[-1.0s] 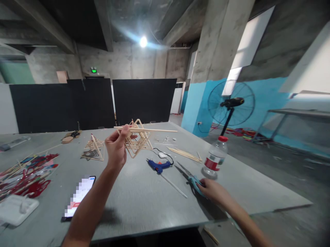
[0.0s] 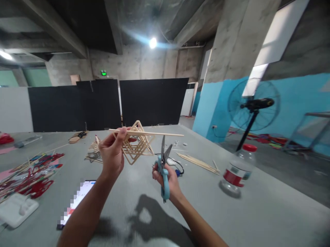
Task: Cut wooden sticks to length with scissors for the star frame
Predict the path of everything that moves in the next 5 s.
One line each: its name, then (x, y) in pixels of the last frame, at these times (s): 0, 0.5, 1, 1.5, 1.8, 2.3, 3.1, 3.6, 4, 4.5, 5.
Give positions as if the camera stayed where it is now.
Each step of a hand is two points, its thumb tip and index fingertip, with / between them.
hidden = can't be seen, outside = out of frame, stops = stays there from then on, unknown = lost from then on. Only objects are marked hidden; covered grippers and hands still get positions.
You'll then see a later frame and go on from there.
light blue scissors: (163, 169) (168, 163) (170, 162) stops
long wooden stick: (147, 133) (162, 141) (164, 142) stops
wooden stick star frame: (137, 143) (151, 148) (154, 150) stops
left hand: (125, 128)/(127, 130) (146, 135)/(145, 136) (149, 135)/(148, 137) stops
right hand: (153, 172)/(154, 170) (159, 166)/(158, 168) (161, 164)/(161, 169) (161, 163)/(161, 168) (162, 163)/(161, 169) (161, 163)/(161, 167) stops

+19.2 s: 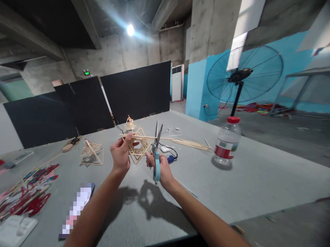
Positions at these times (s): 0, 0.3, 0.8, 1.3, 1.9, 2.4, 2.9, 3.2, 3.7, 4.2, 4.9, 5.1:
light blue scissors: (157, 151) (157, 151) (157, 151) (157, 151) (157, 151) (157, 151) (161, 149) (155, 151) (158, 159) (159, 172) (155, 180) (155, 181)
long wooden stick: (150, 138) (150, 137) (150, 137) (150, 137) (150, 137) (150, 137) (156, 135) (152, 136) (143, 154) (150, 172) (154, 182) (152, 179)
wooden stick star frame: (138, 146) (138, 146) (138, 146) (138, 146) (138, 146) (138, 146) (140, 153) (130, 172) (126, 170) stops
left hand: (133, 133)/(133, 135) (133, 133)/(133, 135) (132, 133)/(132, 135) (133, 133)/(133, 135) (133, 133)/(133, 134) (133, 134)/(133, 135) (133, 139)/(133, 141) (131, 155)/(130, 155) (117, 152)/(117, 149) (154, 189)/(149, 162) (157, 189)/(157, 178) (157, 189)/(155, 173)
right hand: (146, 152)/(149, 158) (146, 152)/(149, 158) (146, 152)/(149, 158) (146, 153)/(149, 158) (147, 152)/(149, 159) (147, 152)/(149, 159) (151, 150)/(152, 157) (146, 153)/(150, 158) (155, 164)/(162, 162) (163, 176)/(160, 169) (159, 182)/(156, 175) (161, 183)/(163, 179)

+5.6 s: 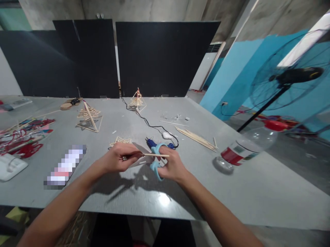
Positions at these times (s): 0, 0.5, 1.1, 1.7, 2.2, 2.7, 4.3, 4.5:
light blue scissors: (151, 161) (151, 164) (156, 169) (158, 168) (161, 174) (161, 171) hidden (166, 174)
long wooden stick: (151, 155) (155, 165) (160, 172) (163, 169) (164, 171) (162, 168) (164, 173) (166, 174)
left hand: (141, 157)/(135, 164) (145, 165)/(144, 173) (147, 170)/(145, 178) (146, 167)/(148, 176) (146, 169)/(146, 179) (146, 170)/(146, 180) (143, 169)/(149, 170) (148, 172)/(151, 175)
right hand: (157, 163)/(159, 163) (154, 169)/(150, 163) (158, 175)/(164, 171) (150, 172)/(160, 172) (149, 179)/(159, 176) (147, 178)/(158, 175) unknown

